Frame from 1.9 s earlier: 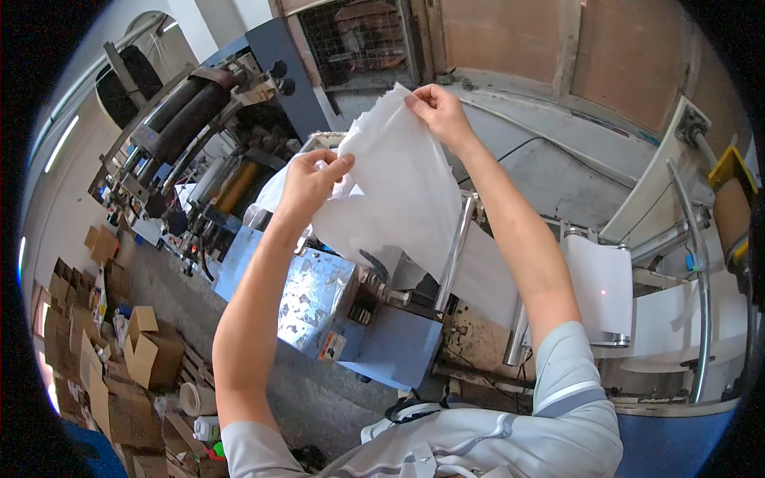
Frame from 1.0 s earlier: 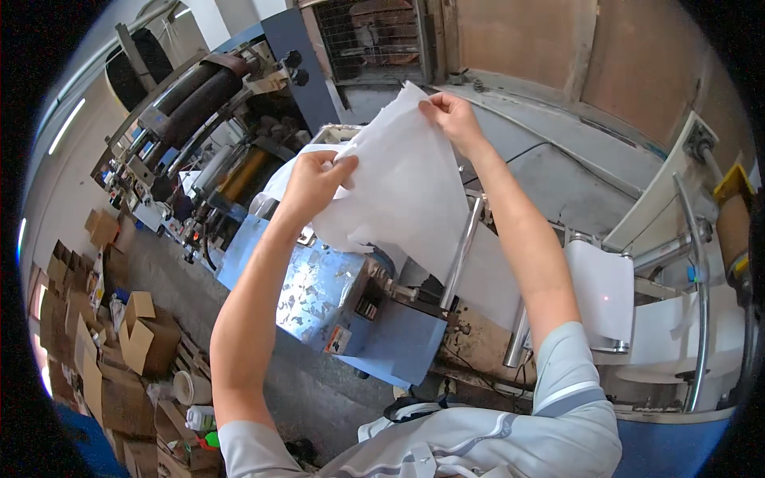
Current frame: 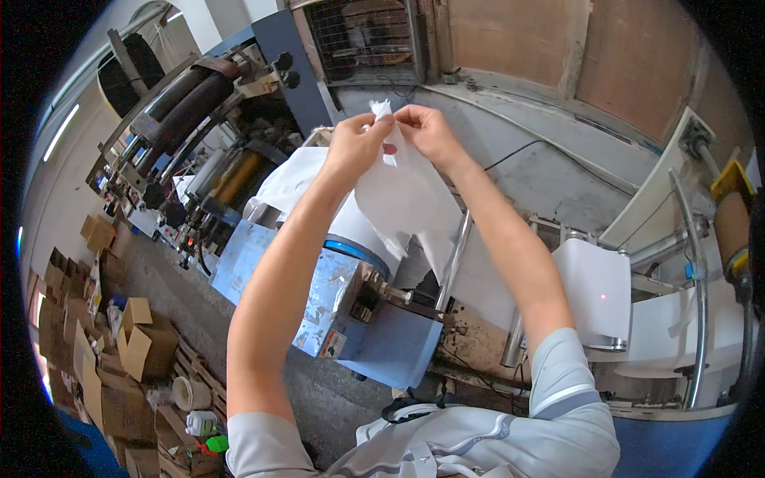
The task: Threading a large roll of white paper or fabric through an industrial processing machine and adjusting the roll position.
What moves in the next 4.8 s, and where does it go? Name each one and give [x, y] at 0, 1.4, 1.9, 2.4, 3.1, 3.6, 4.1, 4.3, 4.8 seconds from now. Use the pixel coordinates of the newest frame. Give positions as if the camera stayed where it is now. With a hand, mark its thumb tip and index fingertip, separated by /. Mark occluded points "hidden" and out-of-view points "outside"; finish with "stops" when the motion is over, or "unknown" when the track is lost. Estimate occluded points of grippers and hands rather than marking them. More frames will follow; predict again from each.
long white paper web: [406, 197] [391, 191] [404, 186] [392, 187] [406, 204] [402, 219] [422, 230] [431, 236] [444, 214]
left hand: [395, 119]/[396, 132] [354, 137]/[356, 148] [363, 138]/[360, 153] [348, 148]/[344, 160] [391, 121]/[391, 130] [404, 141]/[388, 157] [405, 136]/[397, 161] [413, 163]/[393, 177] [410, 214]/[383, 198]
right hand: [393, 126]/[392, 124] [421, 179]/[416, 142] [451, 114]/[450, 123] [428, 103]/[426, 106] [408, 145]/[395, 142] [395, 157]/[386, 152] [399, 175]/[402, 176] [403, 198]/[406, 196] [422, 151]/[407, 159]

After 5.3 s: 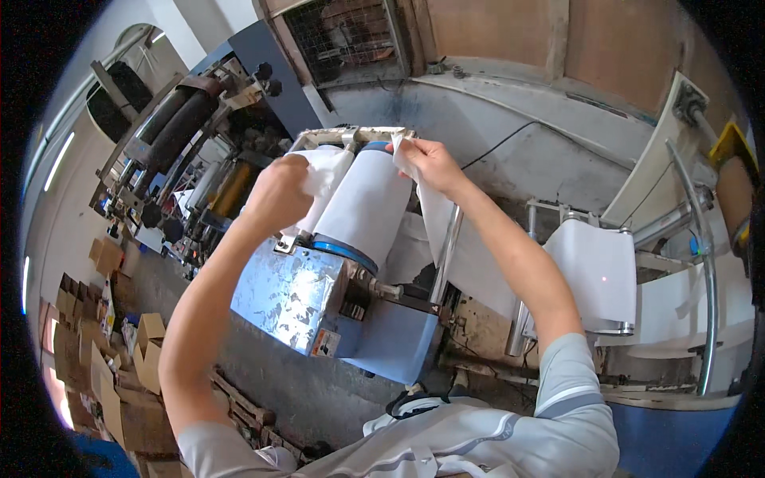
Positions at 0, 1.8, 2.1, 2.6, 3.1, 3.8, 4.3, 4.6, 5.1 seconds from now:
long white paper web: [435, 213] [413, 191] [409, 192] [400, 197] [401, 196] [388, 217] stops
crumpled white paper scrap: [313, 182] [374, 181] [342, 189] [334, 239] [327, 243] [299, 245] [301, 249] stops
left hand: [311, 190]/[311, 179] [403, 183]/[377, 175] [370, 188]/[359, 191] [365, 197]/[356, 192] [358, 199]/[350, 197] [321, 214]/[311, 207] [323, 220]/[313, 212] [322, 221]/[314, 216] [329, 225]/[315, 220]
right hand: [405, 144]/[392, 150] [412, 130]/[414, 139] [412, 123]/[414, 130] [402, 123]/[401, 131] [404, 121]/[404, 129] [374, 151]/[377, 147] [369, 153]/[371, 143] [374, 151]/[380, 135] [380, 158]/[381, 146]

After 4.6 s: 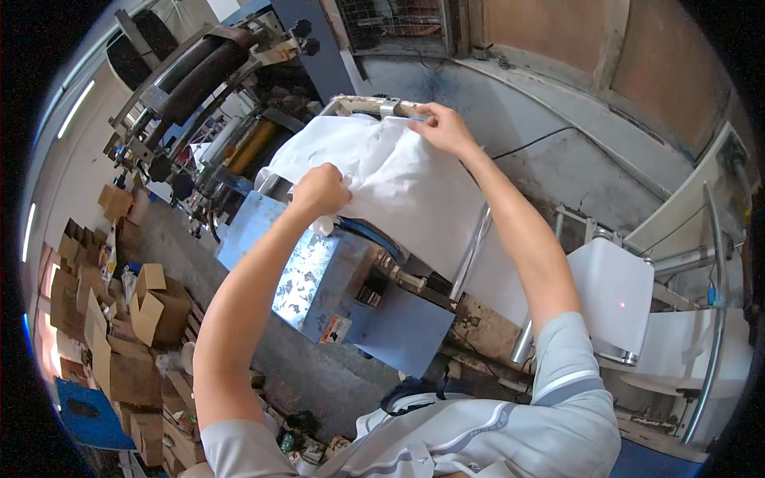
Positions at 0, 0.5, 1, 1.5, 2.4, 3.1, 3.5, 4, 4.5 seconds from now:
long white paper web: [418, 197] [419, 199] [415, 203] [411, 214] [409, 218] [427, 233] [452, 237] stops
white paper sheet with ragged end: [323, 143] [323, 143] [323, 143] [323, 143] [320, 156] [355, 127] [416, 150] [453, 156] [474, 168]
crumpled white paper scrap: [323, 223] [323, 227] [323, 226] [318, 224] [280, 144] hidden hidden hidden hidden
left hand: [347, 197]/[338, 189] [354, 202]/[339, 193] [352, 199]/[339, 193] [345, 205]/[329, 192] [295, 154]/[290, 151] [402, 193]/[412, 184] [425, 230]/[422, 228] stops
right hand: [414, 129]/[421, 113] [418, 137]/[421, 124] [394, 134]/[397, 130] [373, 170]/[386, 158] [372, 173]/[372, 172] [401, 169]/[392, 145] [477, 107]/[456, 113] [540, 151]/[535, 140] [583, 173]/[564, 152]

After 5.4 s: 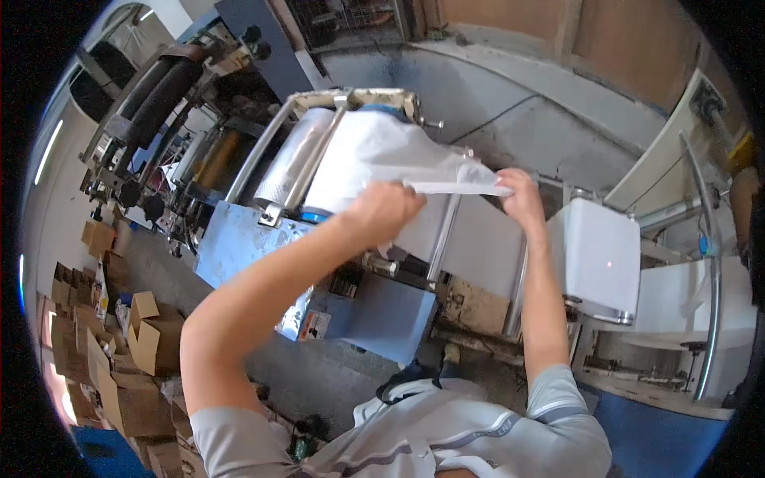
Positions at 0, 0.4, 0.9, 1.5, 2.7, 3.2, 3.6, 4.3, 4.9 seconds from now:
long white paper web: [448, 233] [448, 233] [452, 249] [429, 251] [452, 254] [461, 248] [467, 244] [463, 253] [465, 253]
white paper sheet with ragged end: [406, 161] [426, 178] [417, 183] [409, 184] [413, 184] [416, 180] [418, 181] [418, 181] [426, 181]
left hand: [402, 219]/[413, 203] [393, 205]/[377, 191] [391, 210]/[376, 199] [393, 213]/[382, 197] [386, 218]/[379, 203] [374, 232]/[379, 209] [373, 233]/[377, 210] [384, 210]/[382, 205] [380, 213]/[381, 203]
right hand: [508, 190]/[502, 184] [533, 228]/[531, 222] [420, 271]/[419, 269] [423, 281]/[429, 280] [424, 275]/[429, 277] [426, 261]/[426, 255] [446, 264]/[446, 259] [430, 279]/[426, 270] [445, 278]/[436, 268]

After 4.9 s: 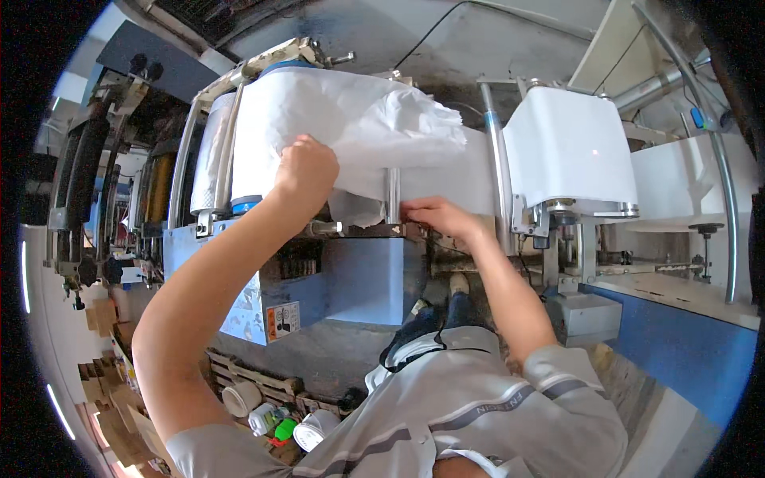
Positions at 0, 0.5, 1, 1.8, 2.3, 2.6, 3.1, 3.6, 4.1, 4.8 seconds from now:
white paper sheet with ragged end: [356, 119] [358, 120] [364, 121] [355, 118] [368, 130] [364, 130] [356, 131] [356, 125] [343, 135] [337, 131]
crumpled white paper scrap: hidden hidden hidden hidden [287, 130] [294, 147] [306, 174] [307, 174] hidden hidden
left hand: [317, 172]/[314, 160] [319, 176]/[315, 160] [315, 172]/[315, 160] [338, 203]/[320, 167] [342, 198]/[325, 156] [336, 190]/[341, 142] [350, 183]/[350, 176] [353, 184]/[352, 183] [285, 151]/[282, 150] [287, 161]/[274, 132]
right hand: [415, 217]/[403, 208] [407, 199]/[409, 199] [436, 185]/[434, 189] [448, 208]/[451, 202] [468, 161]/[474, 156] [467, 163]/[476, 158] [464, 171]/[472, 165] [383, 191]/[380, 174] [395, 192]/[394, 188] [366, 190]/[365, 184]

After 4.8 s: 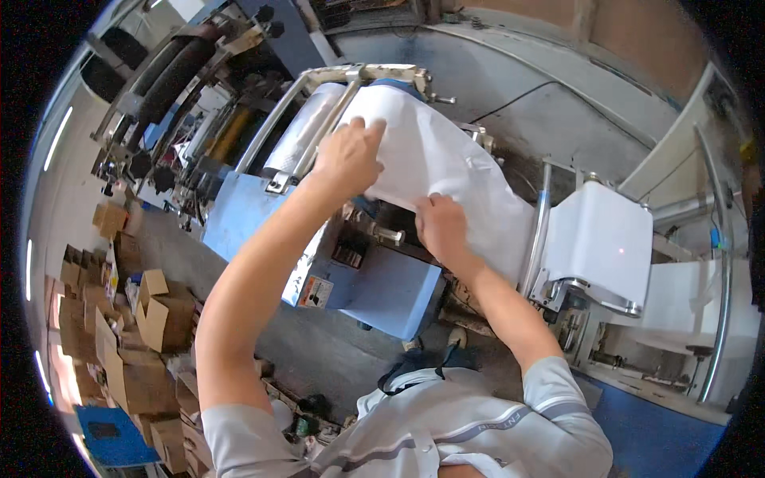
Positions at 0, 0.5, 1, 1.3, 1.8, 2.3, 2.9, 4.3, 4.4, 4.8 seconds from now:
white paper sheet with ragged end: [424, 158] [389, 153] [365, 143] [358, 146] [351, 145] [363, 148] [377, 146] [328, 124] stops
crumpled white paper scrap: hidden [356, 373] [308, 332] [310, 288] [322, 288] [319, 288] [318, 287] hidden hidden hidden
left hand: [378, 163]/[378, 136] [371, 383]/[371, 374] [320, 327]/[318, 338] [310, 293]/[309, 287] [320, 292]/[319, 288] [320, 293]/[319, 290] [318, 295]/[318, 291] [322, 296]/[317, 289] [319, 295]/[316, 288] [319, 289]/[316, 284]
right hand: [425, 216]/[426, 210] [444, 219]/[446, 215] [466, 229]/[453, 215] [458, 227]/[454, 219] [451, 226]/[448, 219] [449, 222]/[447, 219] [448, 217]/[447, 209] [456, 296]/[447, 297] [456, 301]/[448, 304] [454, 306]/[446, 308]

